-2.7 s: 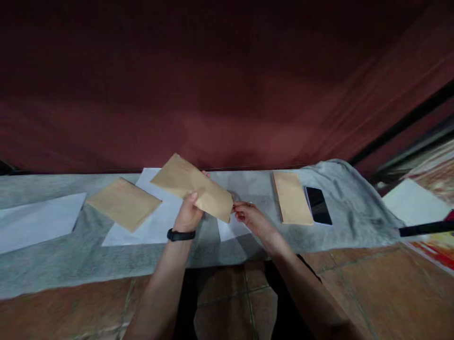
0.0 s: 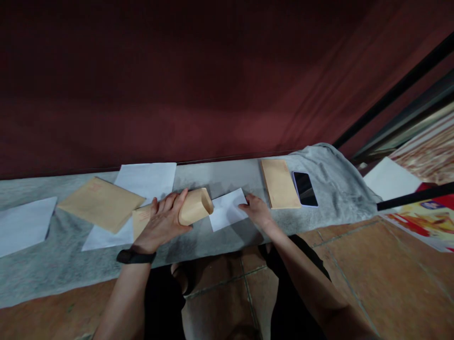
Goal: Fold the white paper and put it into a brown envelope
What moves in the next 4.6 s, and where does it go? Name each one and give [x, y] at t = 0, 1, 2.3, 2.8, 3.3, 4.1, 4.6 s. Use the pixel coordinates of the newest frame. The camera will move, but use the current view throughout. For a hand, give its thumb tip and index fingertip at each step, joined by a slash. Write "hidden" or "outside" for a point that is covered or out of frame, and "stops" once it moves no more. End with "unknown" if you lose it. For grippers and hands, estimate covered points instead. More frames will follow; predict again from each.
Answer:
brown envelope: [172, 215] [184, 211] [214, 191] [213, 188] [225, 200] stops
small folded white paper: [228, 210] [230, 199] hidden hidden hidden hidden hidden
left hand: [188, 224]/[186, 191] [201, 221]/[197, 188] [216, 203]/[196, 177] [228, 210]/[222, 202] [218, 223]/[216, 212] [231, 190]/[234, 178] [231, 211]/[234, 198]
right hand: [241, 206]/[244, 205] [236, 199]/[235, 202] [234, 199]/[234, 198] [232, 202]/[232, 197] [239, 203]/[232, 195] [230, 220]/[223, 208] [239, 210]/[230, 213]

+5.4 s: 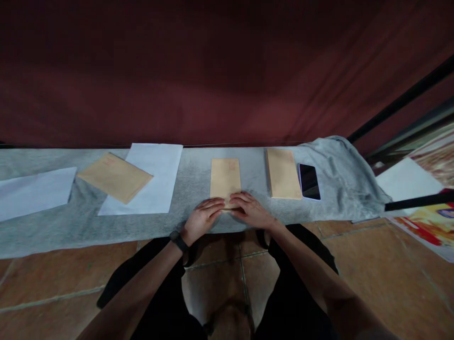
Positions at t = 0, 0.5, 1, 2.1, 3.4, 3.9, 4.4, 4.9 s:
left hand: [221, 213]/[227, 209] [217, 206]/[220, 193] [221, 213]/[229, 206] [218, 207]/[213, 193] [222, 205]/[217, 187] [221, 208]/[227, 204] [235, 224]/[242, 211] [229, 218]/[239, 212]
right hand: [232, 214]/[228, 206] [217, 228]/[217, 207] [231, 212]/[227, 198] [227, 211]/[226, 195] [233, 208]/[226, 219] [225, 197]/[219, 188] [227, 169]/[227, 158] [231, 202]/[228, 187]

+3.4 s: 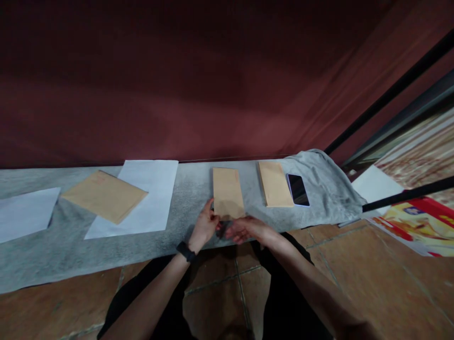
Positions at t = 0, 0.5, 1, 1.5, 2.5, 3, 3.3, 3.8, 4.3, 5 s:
left hand: [221, 217]/[215, 200] [220, 221]/[226, 215] [235, 235]/[241, 222] [228, 230]/[238, 223] [240, 189]/[241, 178] [242, 220]/[245, 206] [244, 237]/[244, 215] [241, 242]/[241, 220] [230, 244]/[229, 223] [239, 194]/[240, 184]
right hand: [233, 219]/[226, 231] [223, 209]/[217, 200] [223, 181]/[223, 171] [229, 213]/[226, 199] [237, 221]/[229, 224] [246, 202]/[244, 216] [244, 205]/[236, 208] [237, 232]/[234, 215] [241, 234]/[240, 217] [241, 232]/[241, 215]

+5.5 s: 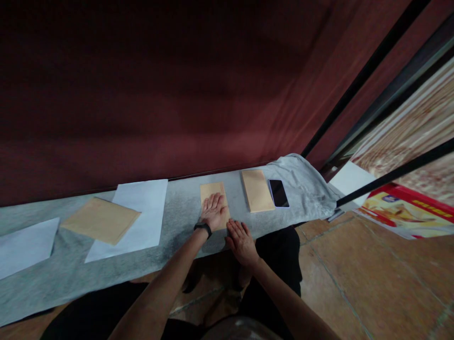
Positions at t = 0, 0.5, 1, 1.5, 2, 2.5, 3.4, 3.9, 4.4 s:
left hand: [225, 209]/[223, 197] [219, 243]/[220, 228] [222, 245]/[219, 230] [224, 251]/[217, 229] [221, 245]/[220, 229] [230, 213]/[228, 202] [228, 215]/[227, 202] [224, 228]/[227, 215] [215, 247]/[213, 228]
right hand: [229, 239]/[227, 225] [212, 211]/[211, 201] [212, 215]/[215, 203] [228, 227]/[228, 213] [225, 242]/[224, 226] [223, 242]/[224, 227] [224, 242]/[223, 226] [228, 242]/[224, 229] [227, 242]/[226, 225]

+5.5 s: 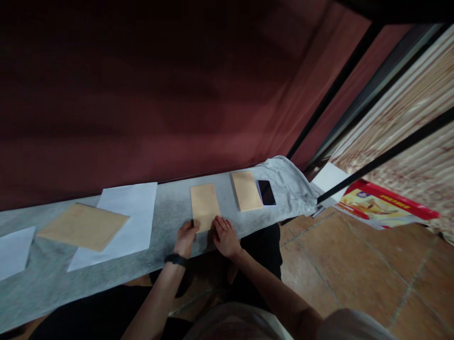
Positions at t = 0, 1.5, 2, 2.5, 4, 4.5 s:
brown envelope: [205, 207] [246, 192] stops
white paper sheet: [121, 223] [121, 222] [154, 219] [196, 213] stops
left hand: [200, 226]/[200, 224] [151, 237]/[143, 235] [178, 228]/[179, 224] [203, 229]/[200, 221] [189, 200]/[186, 191] [184, 240]/[182, 226]
right hand: [215, 235]/[213, 221] [247, 210]/[244, 218] [219, 217]/[219, 221] unknown

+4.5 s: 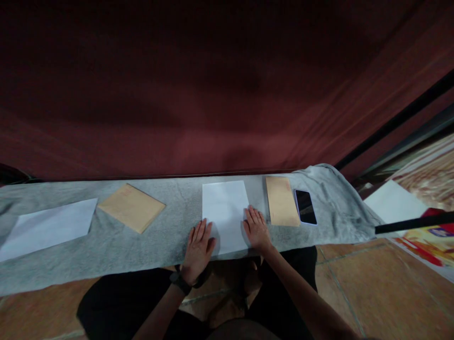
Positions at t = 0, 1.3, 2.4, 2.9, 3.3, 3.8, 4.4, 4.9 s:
left hand: [212, 239]/[210, 224] [212, 253]/[217, 250] [206, 224]/[201, 212] [214, 223]/[214, 210] [222, 218]/[220, 205] [218, 215]/[211, 203] [220, 215]/[218, 203] [211, 217]/[204, 205]
right hand: [245, 223]/[245, 210] [258, 251]/[248, 235] [250, 213]/[250, 212] [234, 215]/[234, 205] [225, 215]/[225, 205] [238, 211]/[242, 200] [224, 211]/[225, 200] [242, 212]/[245, 200]

